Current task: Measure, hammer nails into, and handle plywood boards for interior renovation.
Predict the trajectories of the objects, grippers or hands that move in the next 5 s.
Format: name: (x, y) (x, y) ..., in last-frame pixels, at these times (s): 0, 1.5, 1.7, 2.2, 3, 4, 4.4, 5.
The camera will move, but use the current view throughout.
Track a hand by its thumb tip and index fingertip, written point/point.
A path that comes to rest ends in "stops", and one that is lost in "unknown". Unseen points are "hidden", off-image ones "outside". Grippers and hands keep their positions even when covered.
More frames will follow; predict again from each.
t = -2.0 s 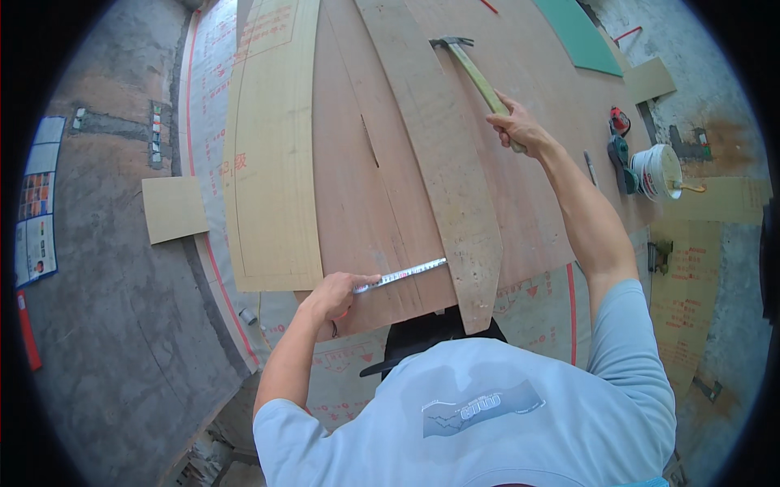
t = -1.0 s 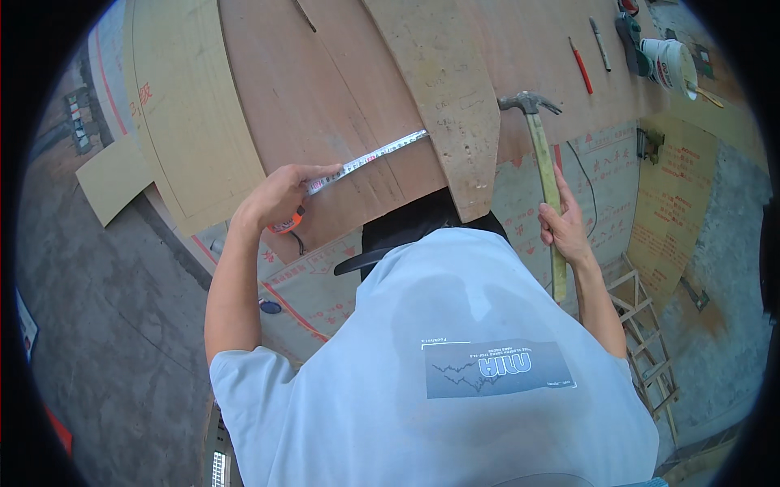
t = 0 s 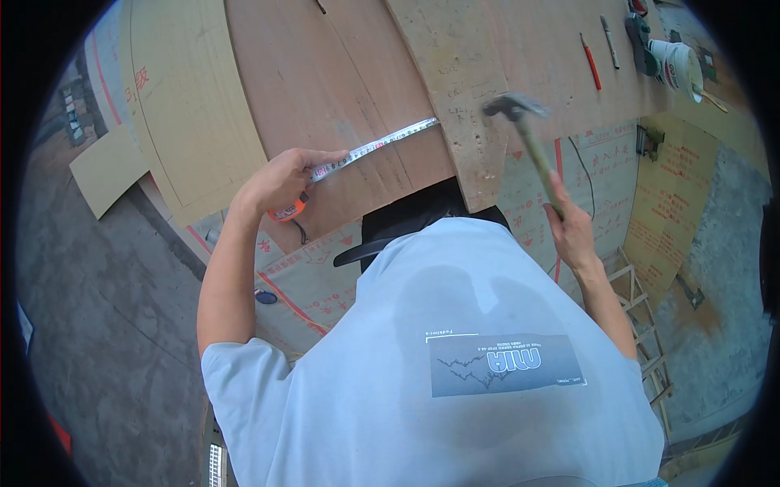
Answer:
claw hammer with yellow-green handle: (539, 161) (523, 153) (525, 152) (523, 149) (507, 137) (526, 161) (537, 173) (546, 129)
orange tape measure: (288, 206) (302, 216) (309, 204) (326, 177) (326, 177) (309, 180) (244, 231) (129, 180)
left hand: (308, 170)/(343, 157) (325, 180)/(333, 134) (351, 160)/(327, 113) (481, 208)/(483, 157) (476, 212)/(479, 155) (363, 164)/(347, 135) (232, 211)/(241, 205) (116, 179)/(126, 168)
right hand: (549, 208)/(558, 169) (537, 201)/(538, 162) (538, 196)/(539, 160) (538, 189)/(535, 163) (525, 179)/(524, 157) (520, 196)/(522, 185) (528, 209)/(532, 200) (537, 166)/(539, 149)

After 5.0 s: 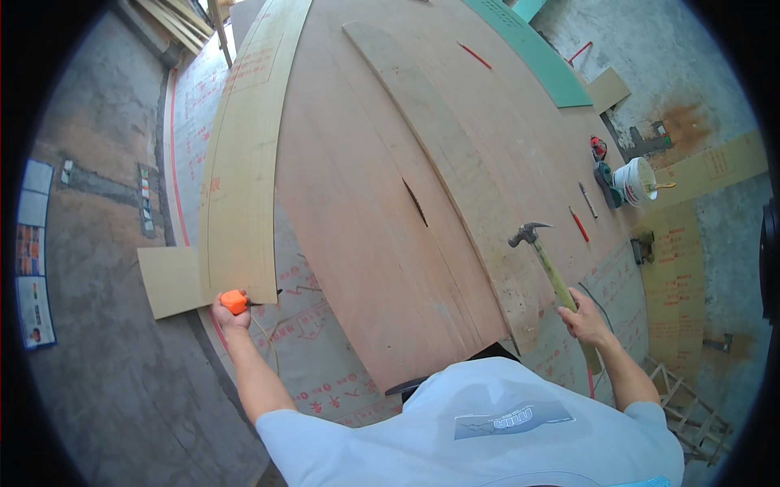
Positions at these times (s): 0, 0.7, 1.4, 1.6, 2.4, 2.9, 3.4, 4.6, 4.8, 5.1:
claw hammer with yellow-green handle: (559, 287) (472, 209) (523, 128) (518, 129) (481, 106) (482, 104) (437, 99) (475, 111) stops
orange tape measure: (233, 302) (467, 245) (283, 128) (302, 113) (310, 114) stops
left hand: (219, 295)/(229, 291) (478, 233)/(451, 201) (293, 117)/(288, 122) (310, 104)/(305, 107) (315, 100)/(314, 105) stops
right hand: (558, 311)/(557, 301) (464, 232)/(470, 238) (512, 140)/(512, 139) (509, 137)/(509, 137) (473, 95)/(470, 88) (473, 92)/(471, 85) (453, 113)/(433, 94) (467, 100)/(466, 94) stops

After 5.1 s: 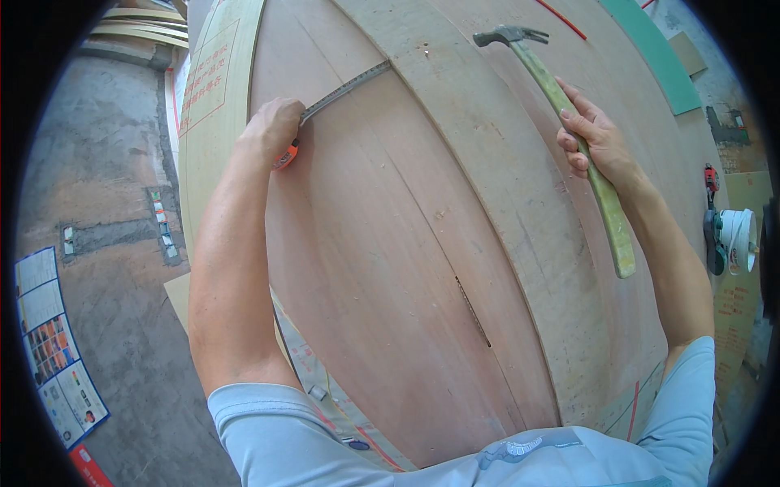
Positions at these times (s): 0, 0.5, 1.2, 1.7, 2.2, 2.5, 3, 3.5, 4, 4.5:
claw hammer with yellow-green handle: (575, 125) (571, 123) (515, 122) (504, 114) (528, 117) (525, 114) (479, 102) (480, 107) (457, 94) (536, 153)
left hand: (290, 121)/(291, 124) (288, 122)/(290, 124) (301, 145)/(283, 133) (476, 153)/(471, 106) stops
right hand: (565, 111)/(554, 86) (558, 107)/(550, 81) (543, 132)/(512, 82) (540, 126)/(519, 77) (553, 109)/(543, 84) (551, 108)/(542, 81) (523, 115)/(505, 63) (514, 109)/(495, 62) (506, 109)/(481, 63) (604, 218)/(606, 176)

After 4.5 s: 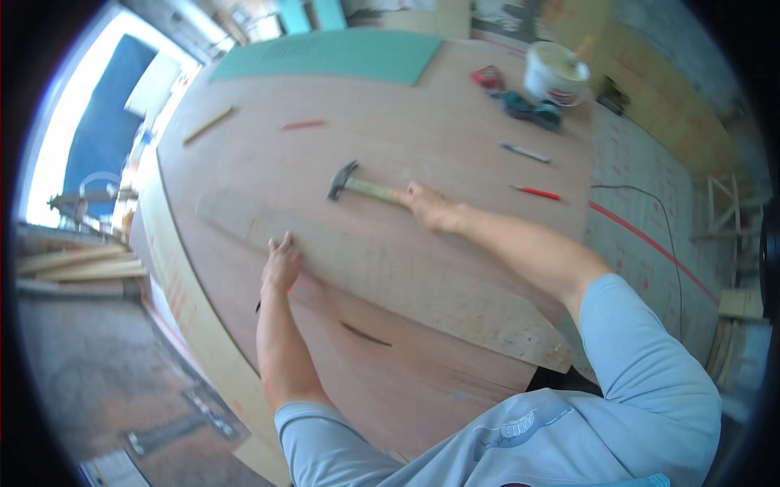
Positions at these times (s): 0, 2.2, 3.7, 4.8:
claw hammer with yellow-green handle: (400, 197) (417, 202) stops
long pale yellow plywood board with red print: (185, 310) (185, 310) (368, 322) (565, 445)
left hand: (296, 259)/(291, 238) outside outside outside
right hand: (413, 212)/(390, 191) (592, 191)/(589, 201) outside unknown

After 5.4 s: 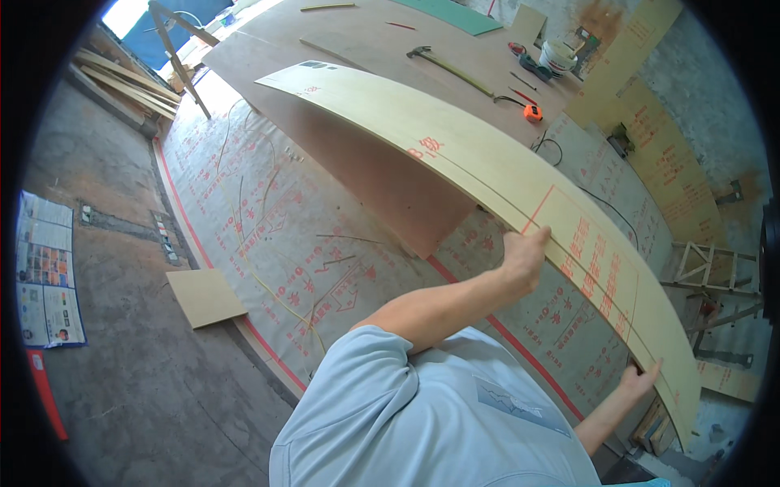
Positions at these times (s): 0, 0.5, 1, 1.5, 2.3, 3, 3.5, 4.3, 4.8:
long pale yellow plywood board with red print: (518, 183) (499, 179) (443, 114) (501, 159) (520, 210) (516, 219) (512, 221) stops
left hand: (546, 227)/(544, 224) (489, 181)/(496, 183) (390, 86)/(403, 88) (440, 158)/(450, 162) (428, 170)/(414, 167) (424, 171)/(374, 168) (422, 174)/(374, 171) (424, 179)/(374, 178) (423, 180)/(374, 177)
right hand: (662, 360)/(658, 351) (668, 369)/(660, 364) (719, 373)/(715, 370) (703, 432)/(700, 424) (656, 431)/(652, 427) (651, 421)/(644, 418) (645, 422)/(639, 419) (637, 417)/(631, 415) (632, 413)/(623, 414)

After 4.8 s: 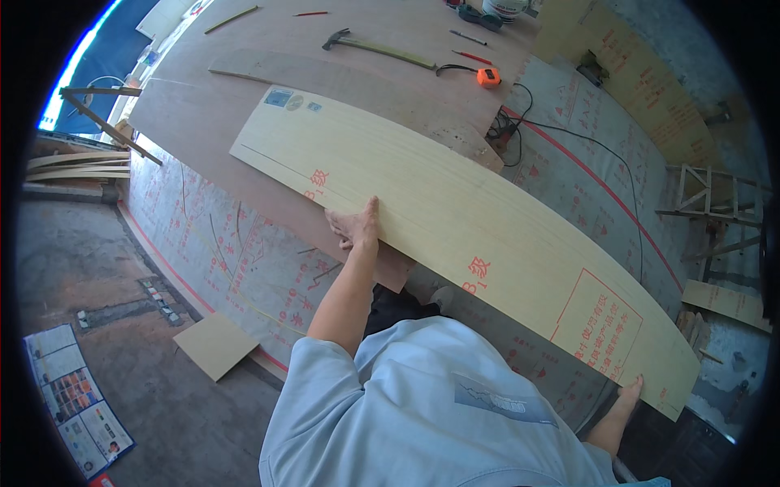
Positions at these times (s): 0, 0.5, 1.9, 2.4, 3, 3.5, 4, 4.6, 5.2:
long pale yellow plywood board with red print: (479, 219) (475, 222) (472, 227) (459, 225) (466, 227) (467, 228) (469, 230) (475, 231) (465, 231)
right hand: (641, 371)/(634, 370) (634, 367)/(626, 368) (619, 359)/(609, 358) (611, 360)/(615, 358) (612, 376)/(627, 366) (610, 384)/(632, 364) (613, 380)/(632, 366) (615, 388)/(637, 369) (627, 371)/(629, 371)

